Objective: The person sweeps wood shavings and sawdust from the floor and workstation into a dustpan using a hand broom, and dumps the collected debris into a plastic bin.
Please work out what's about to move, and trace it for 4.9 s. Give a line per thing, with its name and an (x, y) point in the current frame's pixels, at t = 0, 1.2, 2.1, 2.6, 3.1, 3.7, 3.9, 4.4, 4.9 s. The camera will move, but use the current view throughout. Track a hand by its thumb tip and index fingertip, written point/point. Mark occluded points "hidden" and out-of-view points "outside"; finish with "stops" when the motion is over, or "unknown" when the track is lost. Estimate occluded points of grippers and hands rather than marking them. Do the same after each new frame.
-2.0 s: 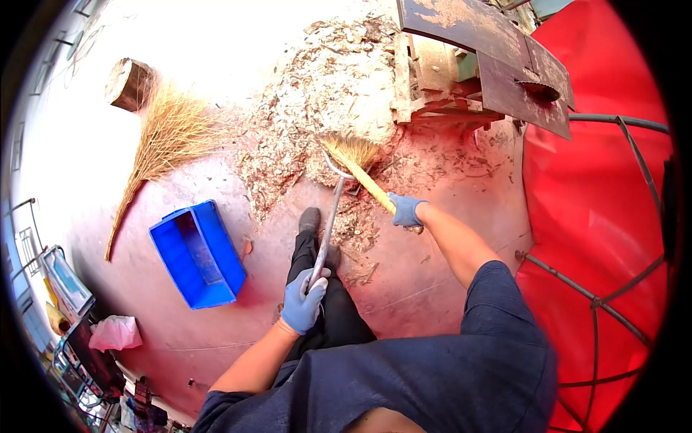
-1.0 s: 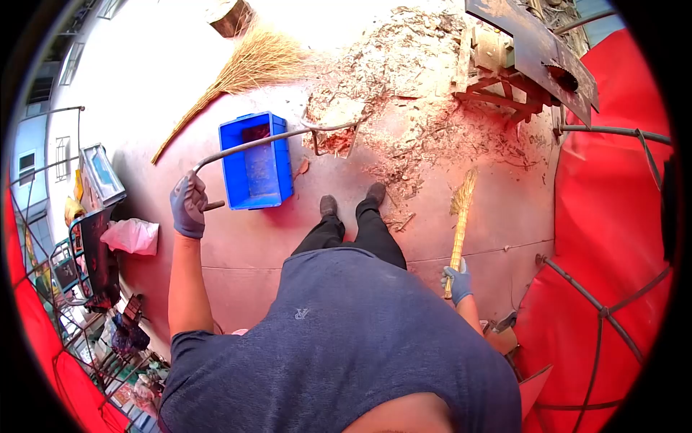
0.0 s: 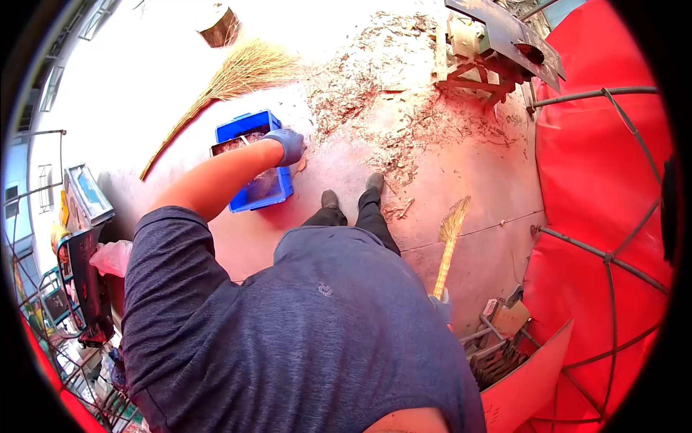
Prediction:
short straw hand broom: (449, 247) (442, 217) (440, 100) (411, 44) (398, 17) (391, 12) (378, 23) (356, 71) (360, 83)
long-handled metal dustpan: (240, 144) (243, 163) (288, 70) (337, 15) (341, 38) (347, 21) (347, 18) (339, 31) (333, 58)
left hand: (304, 151)/(293, 151) (295, 131)/(289, 131) (281, 37)/(275, 54) (322, 7)/(320, 18) (330, 38)/(327, 45) (336, 21)/(334, 25) (333, 20)/(331, 23) (326, 44)/(324, 49) (310, 67)/(311, 76)
right hand: (429, 296)/(445, 284) (434, 270)/(447, 258) (447, 147)/(455, 134) (435, 66)/(434, 60) (422, 38)/(423, 31) (400, 25)/(401, 26) (395, 36)/(394, 34) (384, 95)/(379, 90) (390, 100)/(379, 88)

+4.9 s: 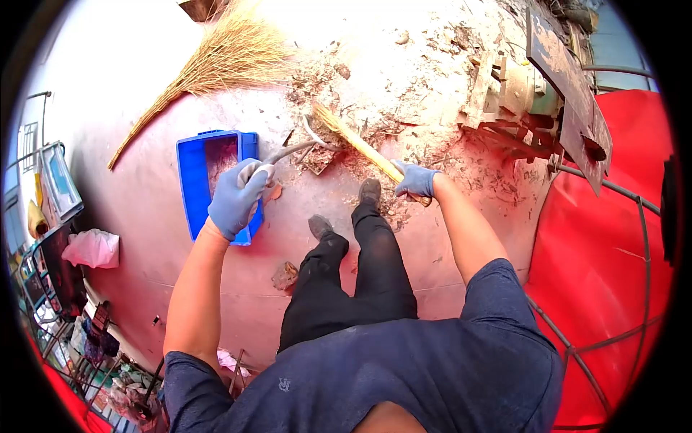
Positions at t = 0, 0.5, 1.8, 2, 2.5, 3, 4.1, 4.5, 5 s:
short straw hand broom: (362, 147) (388, 149) (407, 227) (442, 230) (479, 278) (462, 341) (454, 329) (451, 296) (476, 241)
long-handled metal dustpan: (316, 145) (312, 161) (288, 203) (252, 208) (174, 225) (209, 238) (200, 245) (273, 209) (298, 180)
left hand: (268, 169)/(270, 182) (282, 173)/(277, 176) (175, 384)/(185, 391) (138, 422)/(153, 425) (217, 329)/(211, 312) (301, 319)/(299, 310) (106, 355)/(114, 351) (130, 363)/(142, 366) (243, 235)/(238, 238)
right hand: (398, 193)/(389, 160) (374, 187)/(377, 183) (457, 321)/(455, 271) (471, 318)/(477, 267) (468, 341)/(481, 310) (437, 386)/(456, 364) (435, 378)/(454, 355) (446, 351)/(458, 327) (478, 285)/(478, 272)

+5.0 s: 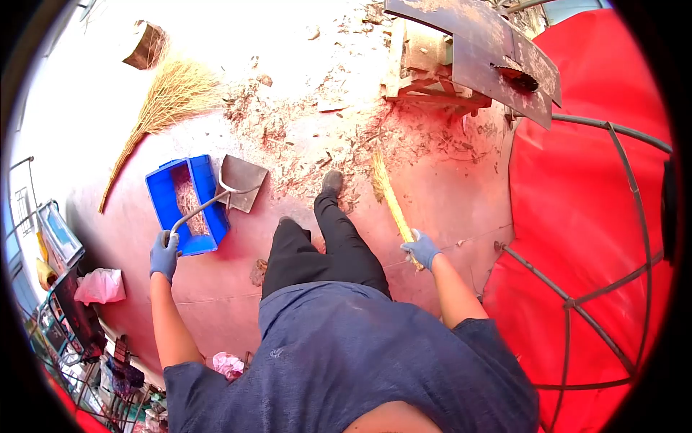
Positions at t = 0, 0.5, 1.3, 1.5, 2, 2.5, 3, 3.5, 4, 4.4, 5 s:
short straw hand broom: (391, 204) (382, 173) (378, 171) (377, 170) (380, 171) (399, 184) (422, 234) (414, 254) (412, 252) (482, 215) (530, 150)
thin white board: hidden (315, 68) (330, 65) (321, 41) (315, 37) (271, 24) hidden (486, 4) (472, 15) stops
left hand: (174, 232)/(174, 235) (297, 145)/(293, 144) (327, 94)/(324, 96) (317, 78)/(310, 79) (290, 65)/(284, 72) (213, 35)/(207, 50) unknown
right hand: (402, 247)/(405, 234) (395, 214)/(405, 210) (394, 207)/(401, 203) (393, 207)/(401, 206) (391, 214)/(398, 210) (405, 231)/(413, 227) (408, 278)/(412, 275) (386, 301)/(389, 297) (383, 305)/(391, 301) (453, 243)/(456, 247) (522, 157)/(520, 160)

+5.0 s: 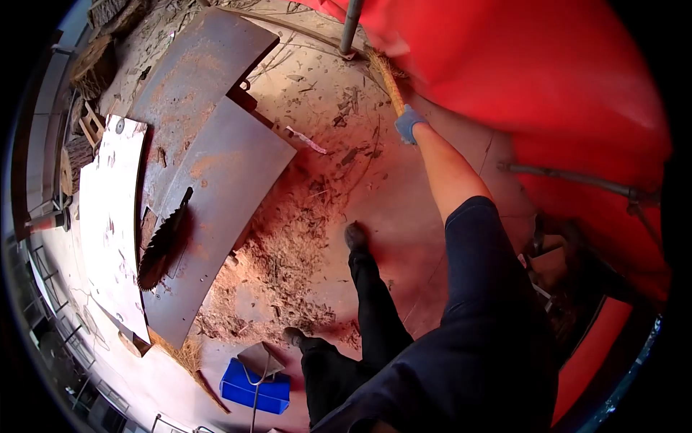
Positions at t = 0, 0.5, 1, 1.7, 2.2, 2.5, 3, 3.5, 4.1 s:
short straw hand broom: (391, 89) (347, 196) (330, 148) (408, 167) (317, 280) (305, 246) (275, 298) (307, 307) (307, 328)
left hand: (297, 400)/(300, 398) (308, 416)/(311, 414) (337, 426)/(340, 424) outside (333, 423)/(334, 420) (336, 423)/(338, 421) (334, 423)/(336, 420) (323, 431)/(321, 428) outside
right hand: (393, 116)/(398, 117) (379, 250)/(379, 223) (346, 173)/(339, 152) (428, 209)/(428, 193) (328, 311)/(334, 312) (353, 286)/(345, 256) (302, 324)/(300, 312) (319, 330)/(320, 319) (347, 358)/(344, 336)

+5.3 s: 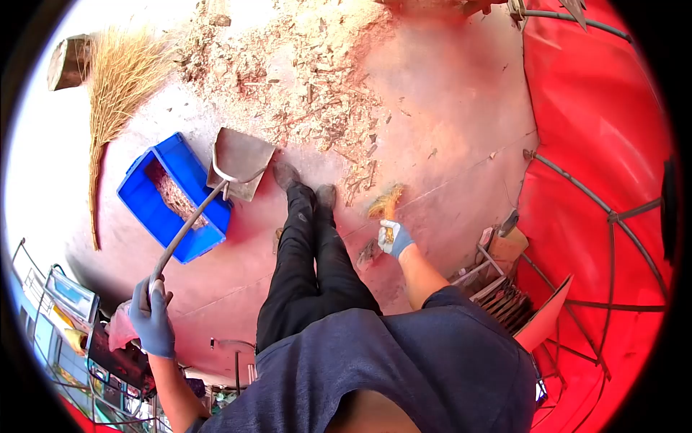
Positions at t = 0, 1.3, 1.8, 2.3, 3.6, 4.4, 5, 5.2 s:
short straw hand broom: (388, 212) (425, 61) (400, 14) (372, 53) (365, 96) (500, 174) (509, 265) (503, 279)
long-handled metal dustpan: (238, 167) (260, 133) (321, 85) (319, 83) (311, 93) (224, 139) (141, 245) (153, 215)
left hand: (155, 284)/(158, 277) (283, 202)/(272, 212) (409, 8)/(399, 18) (387, 49)/(377, 57) (371, 125)/(343, 140) (156, 428)/(161, 423) (119, 395)/(118, 388) (198, 329)/(189, 311)
right hand: (380, 218)/(383, 222) (438, 120)/(444, 96) (425, 49)/(423, 38) (408, 107)/(399, 90) (398, 145)/(392, 129) (515, 283)/(522, 233) (498, 308)/(503, 286) (493, 320)/(498, 300)

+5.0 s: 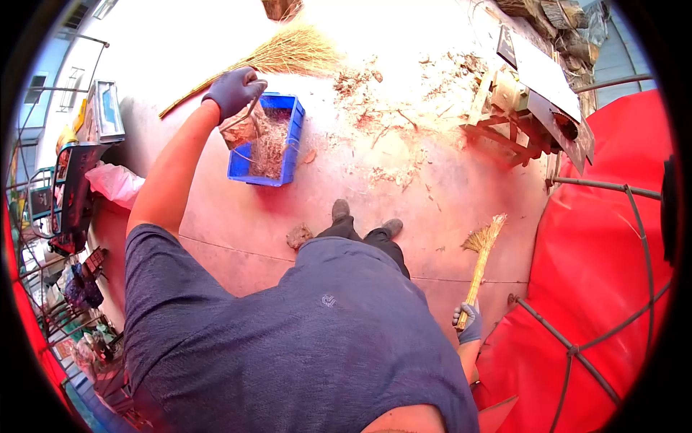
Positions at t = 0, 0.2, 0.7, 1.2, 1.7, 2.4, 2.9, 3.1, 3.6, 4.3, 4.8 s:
short straw hand broom: (479, 268) (472, 284) (463, 296) (479, 270) (479, 256) (488, 192) (376, 109) (335, 94) (410, 85) (424, 72) (352, 115)
long-handled metal dustpan: (243, 126) (256, 125) (262, 126) (243, 114) (262, 144) (350, 167) (340, 120) (345, 106) (344, 104) (345, 110) (338, 114)
left hand: (264, 82)/(252, 88) (306, 145)/(307, 138) (339, 172)/(342, 168) (341, 171)/(342, 167) (264, 83)/(253, 85) (238, 162)/(239, 168) (320, 141)/(314, 148) (324, 138)/(320, 144) (318, 144)/(315, 148) (316, 155)/(314, 160) (341, 167)/(336, 173)
right hand: (463, 304)/(470, 295) (455, 320)/(463, 311) (444, 332)/(451, 325) (463, 311)/(470, 301) (469, 299)/(475, 287) (486, 227)/(488, 223) (404, 143)/(408, 143) (356, 113)/(360, 116) (430, 102)/(436, 102) (442, 90)/(446, 93) (379, 130)/(381, 128)

